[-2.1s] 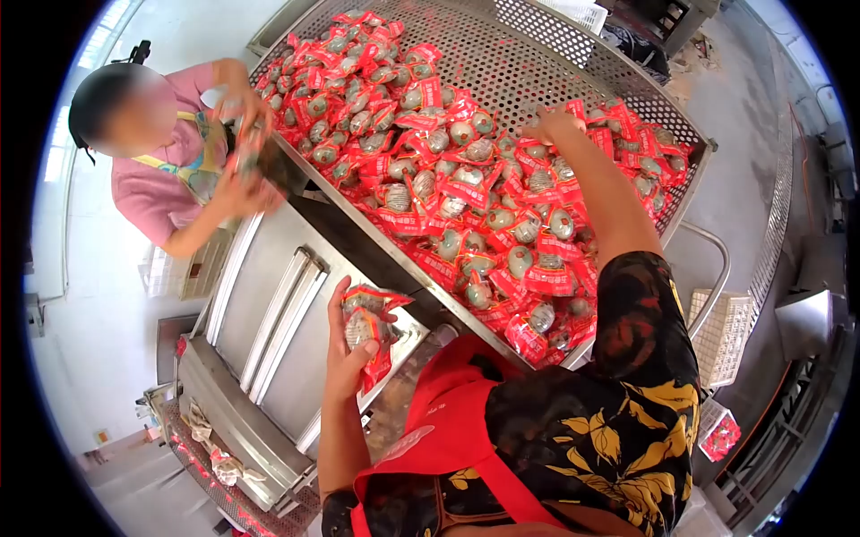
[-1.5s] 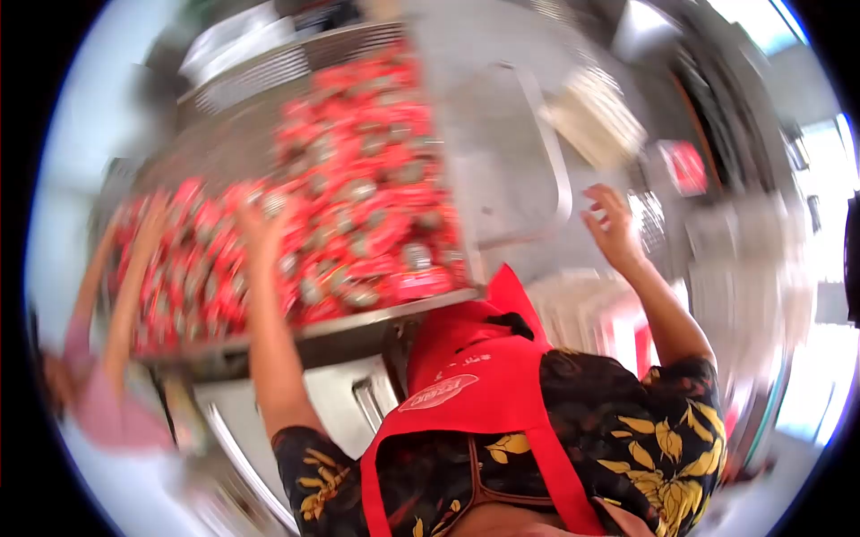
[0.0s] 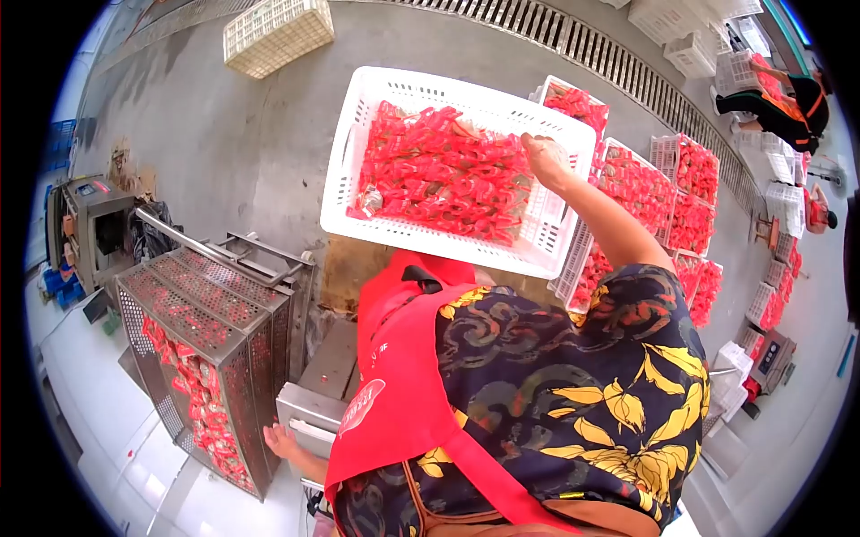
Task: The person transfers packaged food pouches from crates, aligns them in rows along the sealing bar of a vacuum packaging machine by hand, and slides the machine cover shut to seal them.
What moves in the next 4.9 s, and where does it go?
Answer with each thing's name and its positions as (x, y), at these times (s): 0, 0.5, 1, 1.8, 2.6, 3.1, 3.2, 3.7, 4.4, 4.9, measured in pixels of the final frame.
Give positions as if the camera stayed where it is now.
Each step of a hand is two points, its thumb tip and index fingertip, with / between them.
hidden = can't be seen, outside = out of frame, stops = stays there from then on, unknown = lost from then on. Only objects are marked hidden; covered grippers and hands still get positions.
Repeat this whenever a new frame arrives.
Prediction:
bunch of red egg pouches: hidden hidden hidden (504, 151) (409, 238) (320, 414) (338, 437) (396, 458) stops
left hand: (273, 427)/(265, 428) (319, 417)/(307, 415) (340, 419)/(331, 415) (358, 411)/(350, 407) (342, 396)/(331, 390) (401, 430)/(394, 432) (423, 430)/(418, 432) (463, 441)/(463, 441) (400, 461)/(397, 460) (357, 442)/(364, 441)
right hand: (527, 148)/(524, 139) (499, 181)/(499, 149) (512, 178)/(493, 143) (507, 173)/(495, 165) (393, 254)/(386, 246) (315, 426)/(314, 428) (336, 448)/(335, 451) (398, 467)/(399, 468) (351, 450)/(350, 450) (345, 441)/(343, 439)

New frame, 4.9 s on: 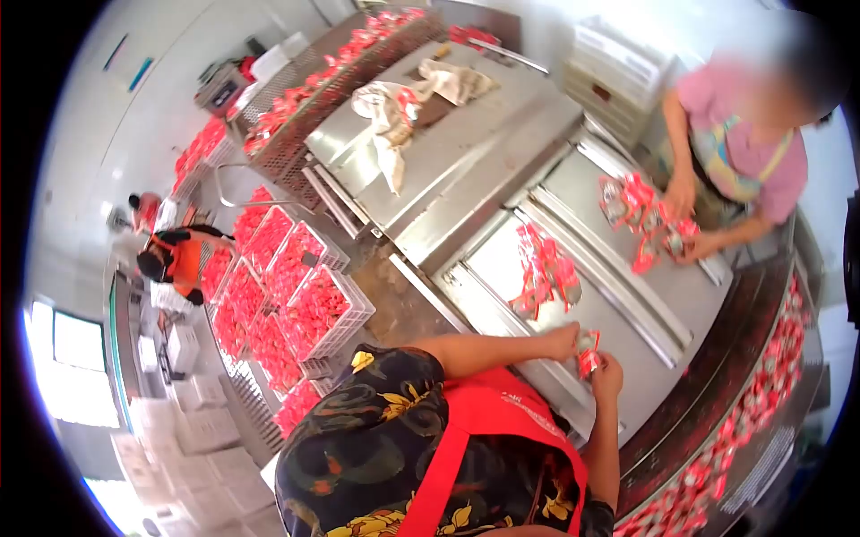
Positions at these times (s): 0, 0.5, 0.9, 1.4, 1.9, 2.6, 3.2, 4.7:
red egg pouch: (587, 357) (586, 353) (604, 369) (614, 375) (614, 375) (615, 377) (616, 389) (621, 404)
left hand: (579, 354)/(574, 340) (583, 341)/(575, 342) (590, 375)/(588, 365) (601, 376)/(608, 367) (613, 374)/(614, 366) (604, 378)/(610, 368) (601, 390)/(609, 381) (592, 320)/(609, 308)
right hand: (601, 356)/(606, 353) (594, 345)/(590, 346) (609, 370)/(601, 357) (621, 390)/(628, 381) (609, 398)/(616, 386) (616, 398)/(629, 388) (621, 415)/(630, 408) (622, 433)/(634, 433)

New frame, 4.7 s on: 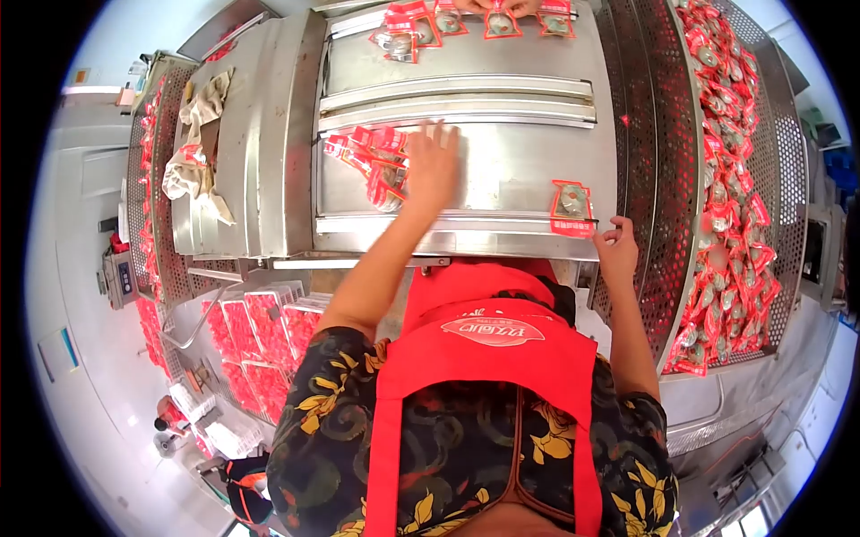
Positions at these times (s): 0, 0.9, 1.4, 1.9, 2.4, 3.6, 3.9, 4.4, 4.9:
red egg pouch: (406, 142) (504, 182) (518, 180) (517, 190) (522, 196) (534, 202) stops
red egg pouch: hidden (425, 161) (425, 161) (425, 161) (425, 161) (460, 180) (467, 181) (470, 195) (466, 199)
left hand: (446, 156)/(450, 131) (492, 182)/(492, 191) (500, 184)/(496, 179) (496, 191)/(496, 192) (501, 200)/(499, 199) (455, 191)/(433, 176) (441, 187)/(428, 165) (449, 200)/(445, 180) (390, 196)/(386, 188)
right hand: (597, 232)/(612, 223) (514, 185)/(515, 187) (535, 182)/(535, 178) (540, 194)/(540, 187) (545, 205)/(550, 191) (477, 184)/(477, 171) (489, 194)/(491, 178) (484, 215)/(486, 198) (435, 203)/(440, 210)

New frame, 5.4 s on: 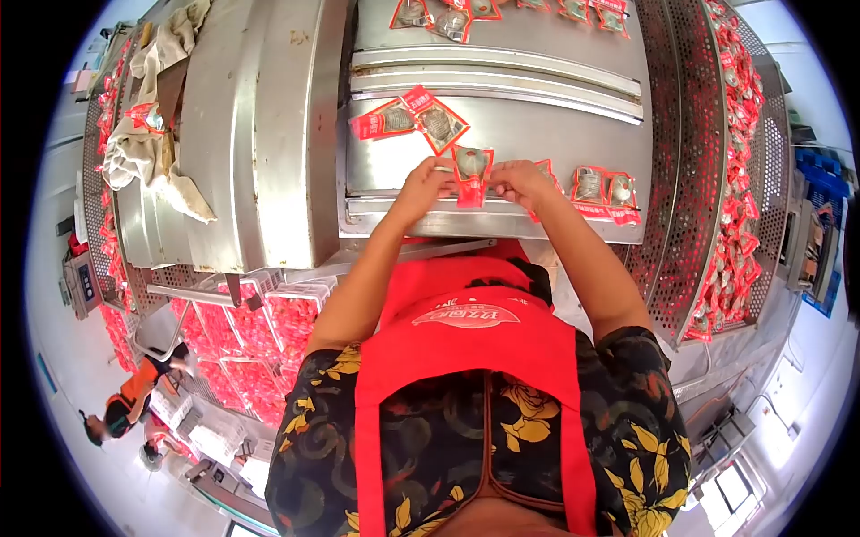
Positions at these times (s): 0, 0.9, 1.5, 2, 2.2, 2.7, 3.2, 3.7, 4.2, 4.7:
red egg pouch: (470, 172) (487, 180) (496, 184) stops
red egg pouch: (435, 121) (435, 121) (456, 127) (443, 163) (441, 161) (445, 174) (445, 183) (460, 177) stops
red egg pouch: (386, 122) (386, 122) (386, 122) (386, 122) (386, 122) (386, 122) (394, 120) (401, 158) (395, 173) (389, 173)
left hand: (454, 185)/(460, 165) (460, 186)/(456, 175) (450, 126)/(446, 119) (444, 163)/(429, 164) (424, 170)/(421, 162) (416, 180)/(416, 169) (380, 143)/(377, 131) (378, 168)/(372, 158) (365, 186)/(364, 175) (361, 272)/(361, 261)
right hand: (485, 173)/(487, 177) (511, 185)/(512, 171) (504, 210)/(500, 205) (454, 175)/(460, 180) (448, 172)/(461, 157) (468, 182)/(472, 161) (446, 217)/(454, 212) (417, 167)/(430, 142) (417, 189)/(419, 165) (386, 213)/(378, 206)

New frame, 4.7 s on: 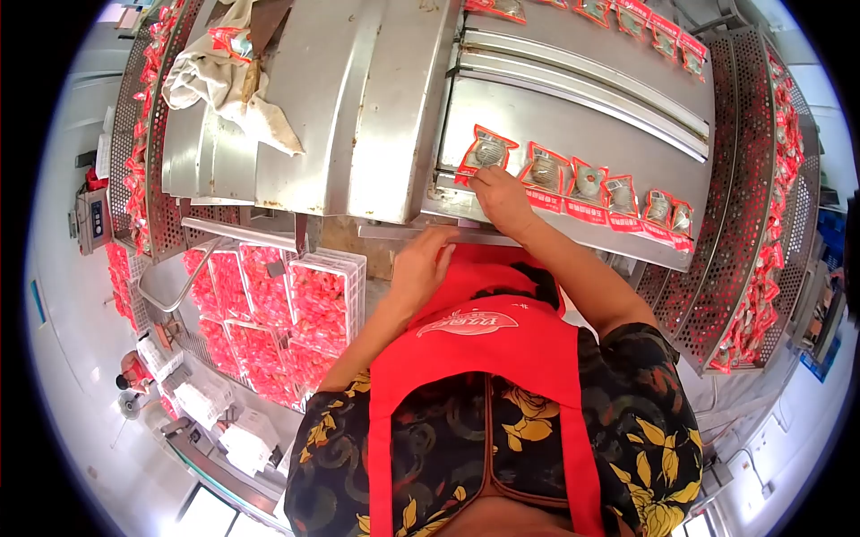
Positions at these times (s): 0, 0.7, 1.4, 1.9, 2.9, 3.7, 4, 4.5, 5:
left hand: (451, 247)/(454, 235) (424, 261)/(428, 249) (439, 293)/(441, 280) (474, 308)/(473, 296) (496, 313)/(494, 302) (392, 325)/(389, 318) (293, 325)/(279, 317) (223, 237)/(221, 225) (198, 226)/(194, 225)
right hand: (480, 193)/(473, 184) (522, 208)/(522, 192) (579, 226)/(581, 217) (629, 239)/(631, 234) (687, 259)/(692, 253) (656, 241)/(659, 235) (570, 219)/(571, 217) (540, 276)/(544, 274) (569, 312)/(571, 310)

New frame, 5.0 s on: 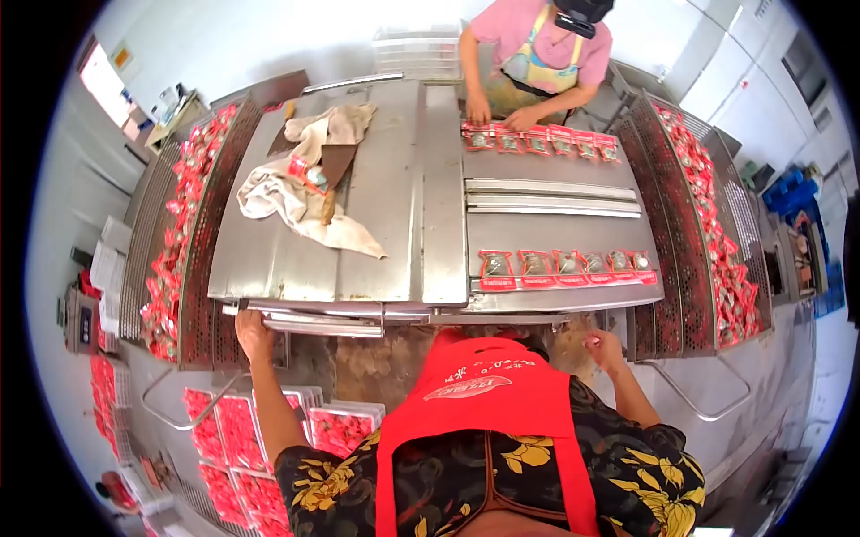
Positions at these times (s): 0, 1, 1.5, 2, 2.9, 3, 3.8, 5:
steel vacuum machine lid: (349, 199) (349, 199) (349, 199) (352, 191) (407, 174) (431, 184) (556, 215) (547, 205)
vacuum-packed red egg pouch: hidden hidden hidden hidden hidden hidden (458, 288) (395, 270)
left hand: (263, 322)/(261, 320) (266, 324)/(264, 320) (264, 321)/(264, 318) (266, 324)/(264, 318) (290, 359)/(292, 360) (355, 359)/(354, 369) (560, 340)/(553, 337) (294, 390)/(290, 383)
right hand: (587, 342)/(587, 341) (585, 383)/(585, 383) (587, 378)/(587, 378) (591, 393)/(592, 394) (615, 369)/(617, 362) (630, 375)/(636, 365) (624, 330)/(624, 324) (362, 286)/(380, 260)

